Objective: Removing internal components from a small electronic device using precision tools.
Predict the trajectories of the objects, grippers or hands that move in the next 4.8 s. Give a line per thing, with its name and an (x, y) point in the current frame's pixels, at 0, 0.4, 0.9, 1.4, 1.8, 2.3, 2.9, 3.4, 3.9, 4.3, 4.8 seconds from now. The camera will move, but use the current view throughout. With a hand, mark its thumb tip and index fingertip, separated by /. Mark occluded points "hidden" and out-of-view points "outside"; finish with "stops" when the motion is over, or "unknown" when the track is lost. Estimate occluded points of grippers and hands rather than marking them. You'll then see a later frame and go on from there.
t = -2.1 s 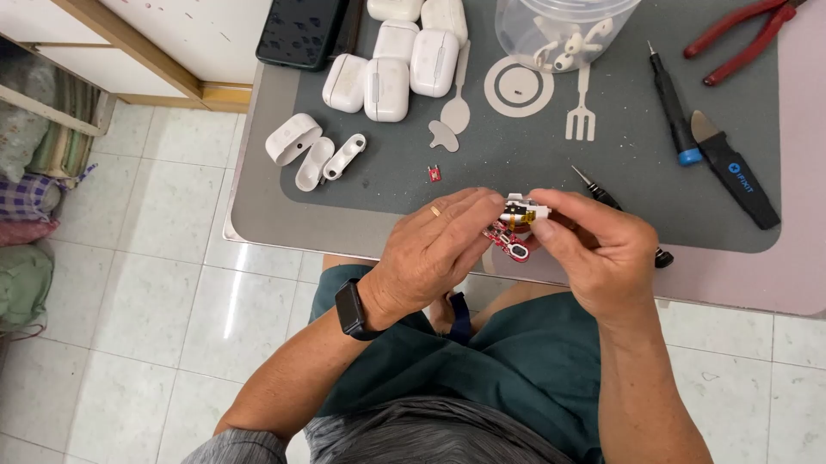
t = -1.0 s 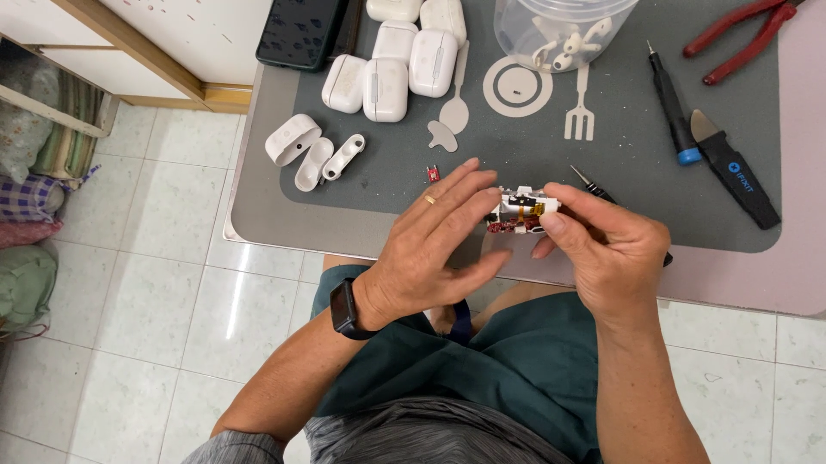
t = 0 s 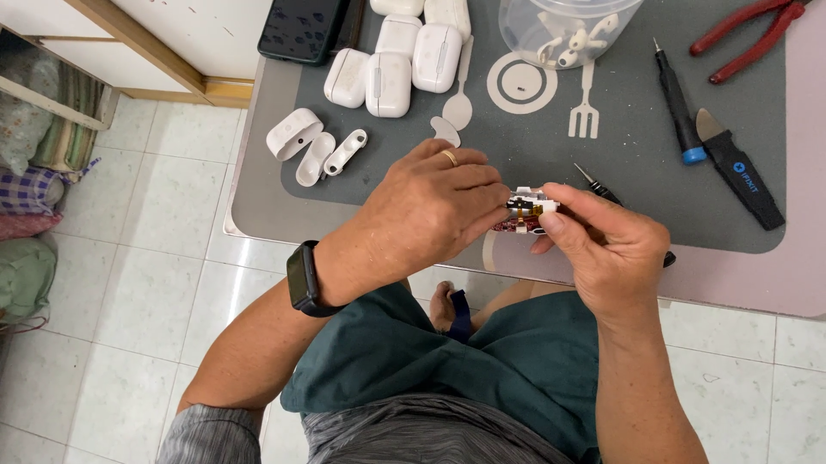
earbud case inner assembly with red circuit board: (525, 211) (527, 212) (527, 210) (528, 211) (527, 210) (529, 210) (529, 204) (508, 201) (494, 216) (501, 224) (502, 227)
black precision screwdriver with silver rings: (609, 198) (609, 198) (609, 198) (609, 198) (609, 198) (609, 198) (609, 198) (609, 198) (611, 215) (651, 249) (584, 244)
left hand: (515, 208)/(507, 196) (513, 206)/(505, 202) (510, 212)/(519, 187) (505, 205)/(511, 202) (508, 210)/(512, 188) (511, 201)/(524, 187) (519, 215)/(533, 177) (493, 207)/(504, 183) (488, 203)/(504, 194) (487, 204)/(497, 197) (489, 209)/(497, 209)
right hand: (543, 217)/(551, 187) (545, 216)/(550, 188) (550, 214)/(553, 187) (548, 215)/(554, 190) (549, 215)/(553, 192) (555, 207)/(556, 186) (548, 205)/(554, 182) (601, 210)/(603, 198) (646, 217)/(606, 218) (622, 248)/(631, 241) (566, 230)/(565, 234)

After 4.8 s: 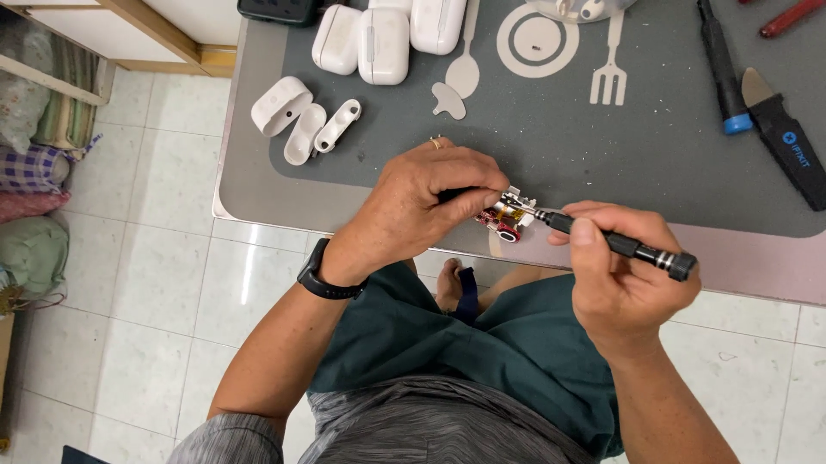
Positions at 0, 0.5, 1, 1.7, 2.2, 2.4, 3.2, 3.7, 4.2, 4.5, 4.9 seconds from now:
black precision screwdriver with silver rings: (607, 240) (603, 240) (592, 264) (570, 284) (593, 275) (599, 274) (607, 272) (612, 265) (623, 254) (622, 253) (633, 229)
right hand: (583, 217)/(582, 221) (582, 218)/(585, 224) (574, 246)/(576, 243) (548, 262)/(556, 256) (568, 254)/(573, 247) (573, 254)/(577, 246) (577, 250)/(583, 238) (580, 244)/(585, 230) (594, 235)/(588, 222) (589, 233)/(585, 222) (602, 212)/(590, 209)

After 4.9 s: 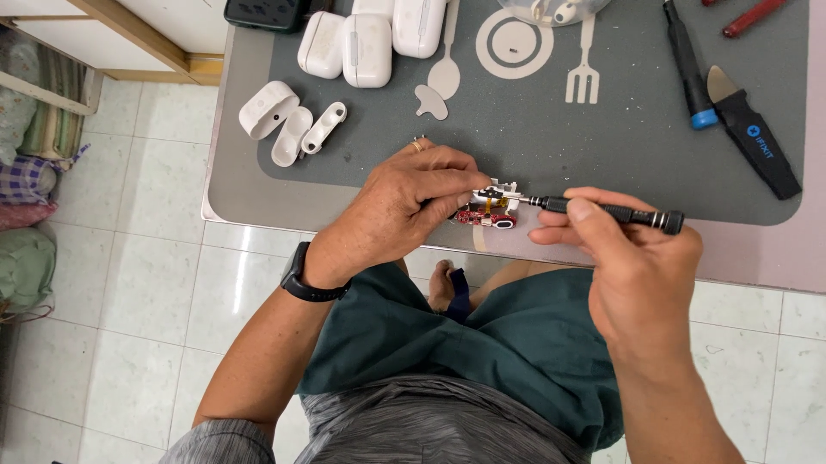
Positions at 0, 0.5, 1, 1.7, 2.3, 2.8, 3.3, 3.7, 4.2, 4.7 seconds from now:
black precision screwdriver with silver rings: (598, 211) (610, 237) (609, 229) (607, 219) (592, 220) (597, 185) (596, 186) (598, 189) (580, 234) (588, 233)
right hand: (577, 202)/(566, 200) (583, 227)/(558, 232) (727, 378)/(758, 362) (560, 203)/(565, 202) (553, 197)/(559, 198) (557, 173)/(557, 181) (559, 176)/(559, 183) (559, 178)/(557, 184) (541, 214)/(545, 205) (545, 215)/(552, 207)

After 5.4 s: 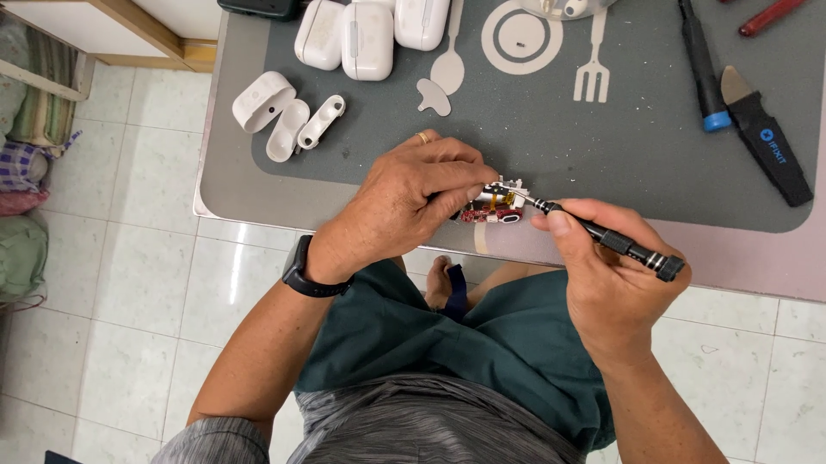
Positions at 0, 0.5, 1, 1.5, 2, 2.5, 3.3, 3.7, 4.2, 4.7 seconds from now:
black precision screwdriver with silver rings: (599, 233) (602, 219) (604, 223) (582, 126) stops
black iFixit pry blade: (767, 135) (767, 135) (767, 135) (767, 135) (779, 137) (565, 227) (561, 232) (548, 233) (547, 230) (561, 227)
left hand: (479, 185)/(499, 178) (478, 185)/(500, 178) (477, 180)/(498, 177) (476, 187)/(490, 168) (472, 190)/(492, 166) (476, 193)/(493, 168) (486, 211)/(492, 178) (489, 212)/(492, 181) (490, 213)/(494, 183) (479, 198)/(493, 166)
right hand: (556, 211)/(562, 208) (556, 202)/(557, 204) (558, 202)/(557, 203) (660, 129)/(608, 92) (749, 153)/(773, 148) (555, 215)/(564, 194) (546, 212)/(556, 202) (537, 212)/(544, 209) (535, 210)/(543, 207) (545, 209)/(557, 201)

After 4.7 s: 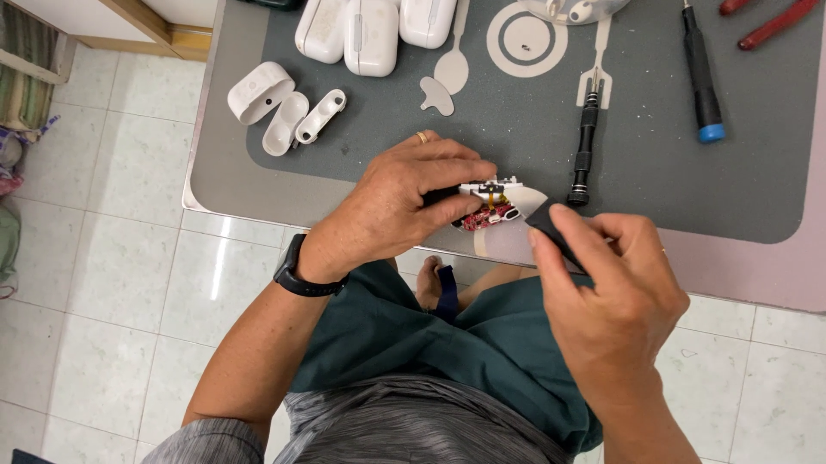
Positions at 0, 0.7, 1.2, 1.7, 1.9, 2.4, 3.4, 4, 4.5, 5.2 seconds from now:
earbud case inner assembly with red circuit board: (490, 202) (496, 188) (497, 191) (486, 202) (485, 203) (485, 193) (480, 197) (454, 192) (462, 184) (468, 186)
black iFixit pry blade: (563, 235) (659, 188) (667, 198) stops
left hand: (482, 203)/(498, 171) (478, 217)/(476, 192) (478, 211)/(482, 198) (459, 193)/(474, 169) (461, 190)/(477, 154) (412, 462)/(413, 397) (459, 198)/(456, 204) (444, 164)/(450, 172) (449, 143)/(446, 172) (470, 190)/(466, 148)
right hand: (547, 216)/(560, 208) (640, 174)/(664, 168) (513, 198)/(522, 204) (516, 206)/(515, 200) (510, 203)/(513, 182) (513, 189)/(512, 183) (507, 185)/(505, 169) (475, 197)/(479, 173) (466, 191)/(477, 164) (472, 195)/(476, 171)

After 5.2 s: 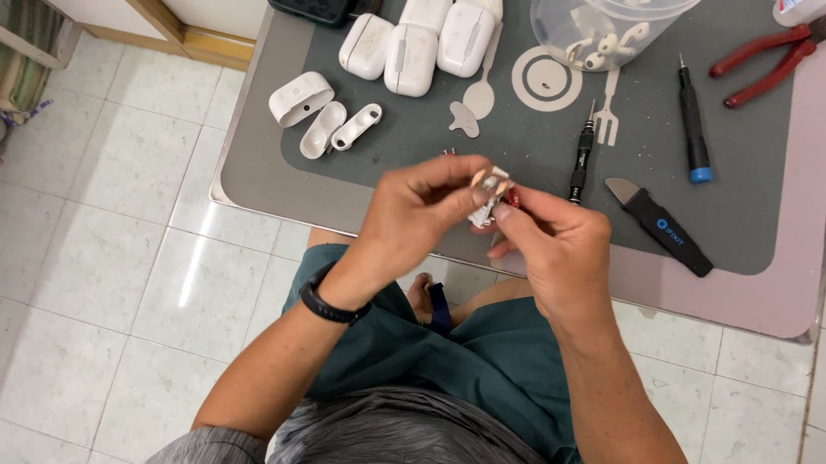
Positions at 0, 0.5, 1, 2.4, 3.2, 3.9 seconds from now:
earbud case inner assembly with red circuit board: (492, 197) (492, 193) (498, 199) (494, 196) (459, 222) (474, 206)
left hand: (495, 200)/(493, 163) (484, 203)/(476, 145) (486, 210)/(479, 151) (473, 219)/(476, 154) (450, 233)/(446, 156) (466, 222)/(439, 139)
right hand: (494, 206)/(498, 185) (497, 205)/(514, 173) (494, 209)/(519, 167) (497, 212)/(533, 165) (472, 242)/(478, 245) (495, 221)/(511, 205)

